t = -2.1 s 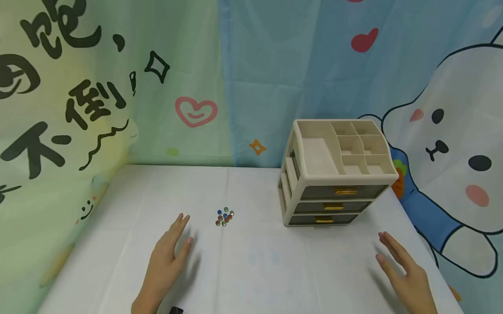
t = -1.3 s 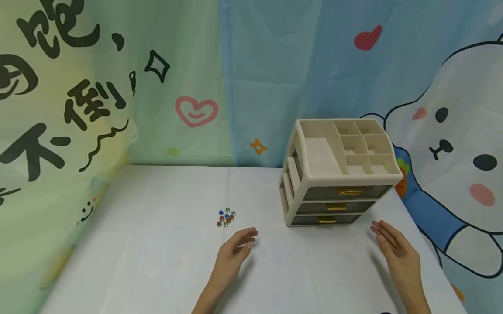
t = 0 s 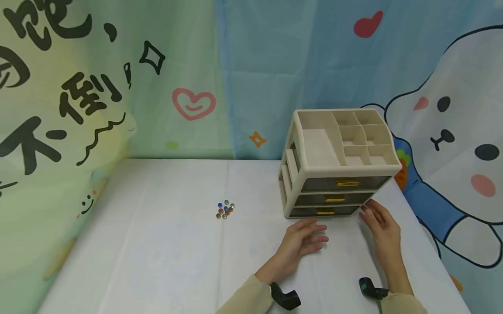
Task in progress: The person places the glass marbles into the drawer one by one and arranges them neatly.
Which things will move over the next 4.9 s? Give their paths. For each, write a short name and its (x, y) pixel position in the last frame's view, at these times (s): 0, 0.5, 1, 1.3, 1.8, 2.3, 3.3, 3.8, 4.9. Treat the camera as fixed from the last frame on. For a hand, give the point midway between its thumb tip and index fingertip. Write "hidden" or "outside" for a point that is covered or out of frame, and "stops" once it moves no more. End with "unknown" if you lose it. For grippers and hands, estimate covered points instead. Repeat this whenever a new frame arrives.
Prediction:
translucent gray drawer with gold handle: (324, 210) (324, 210) (324, 211) (323, 210) (324, 212) (326, 215) (329, 224) (332, 227) (332, 232)
left hand: (321, 220) (329, 214) (332, 211) (331, 211) (331, 215) (333, 219) (341, 237) (343, 244) (343, 253)

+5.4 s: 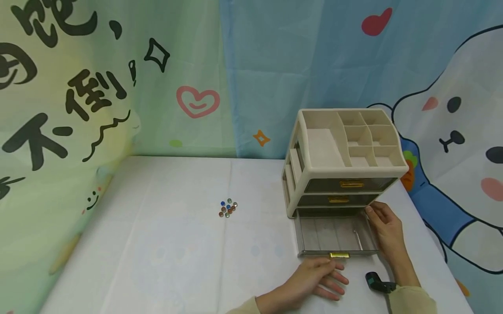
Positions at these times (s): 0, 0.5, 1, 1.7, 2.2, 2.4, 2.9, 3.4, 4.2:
left hand: (344, 262) (332, 265) (319, 260) (277, 230) (260, 219) (256, 217) (244, 208) (234, 201) (231, 201)

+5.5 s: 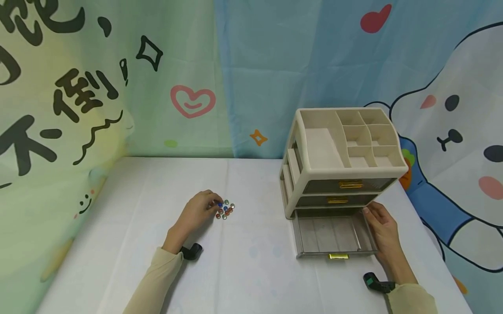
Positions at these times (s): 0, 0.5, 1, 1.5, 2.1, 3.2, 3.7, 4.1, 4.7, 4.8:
dark blue glass marble: (220, 205) (219, 203) (224, 202) (233, 202) (246, 205) (270, 216) (279, 223) (286, 224) (299, 231) (302, 233)
left hand: (227, 204) (228, 203) (232, 202) (241, 202) (253, 205) (276, 215) (285, 221) (292, 223) (305, 230) (308, 231)

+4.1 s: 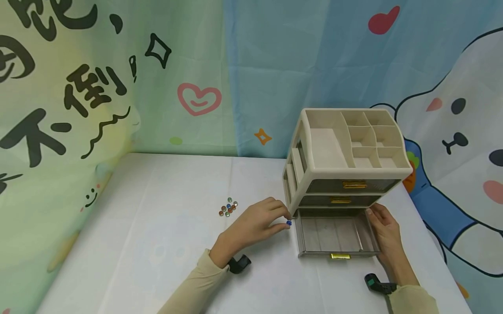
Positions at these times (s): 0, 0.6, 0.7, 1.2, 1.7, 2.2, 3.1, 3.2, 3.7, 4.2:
dark blue glass marble: (289, 222) (303, 229) (305, 231) (317, 237) (326, 244) (332, 249) (334, 246) (334, 246) (333, 248) (332, 250)
left hand: (295, 222) (308, 229) (311, 230) (321, 236) (331, 243) (336, 249) stops

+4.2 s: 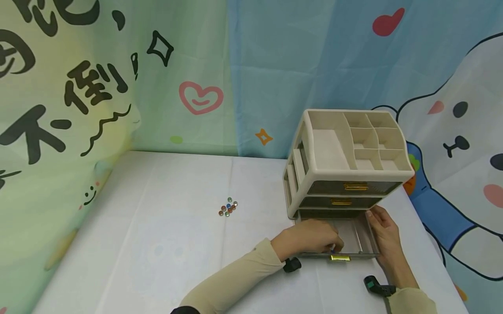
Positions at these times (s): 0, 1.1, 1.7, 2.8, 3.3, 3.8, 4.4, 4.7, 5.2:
left hand: (337, 249) (334, 243) (331, 230) (281, 215) (255, 213) (239, 210) (230, 209) (228, 212) (228, 214)

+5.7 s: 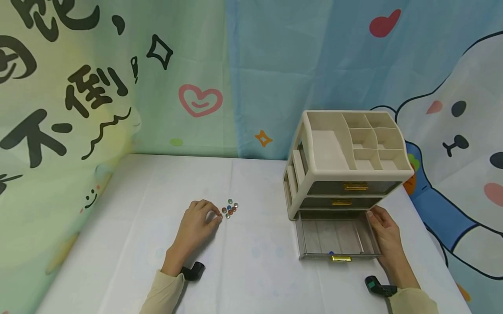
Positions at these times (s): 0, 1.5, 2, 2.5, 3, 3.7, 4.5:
amber glass marble: (220, 216) (227, 212) (236, 211) (249, 212) (260, 217) (276, 221) (296, 225)
left hand: (227, 215) (232, 211) (243, 212) (255, 213) (265, 217) (281, 221) (300, 225)

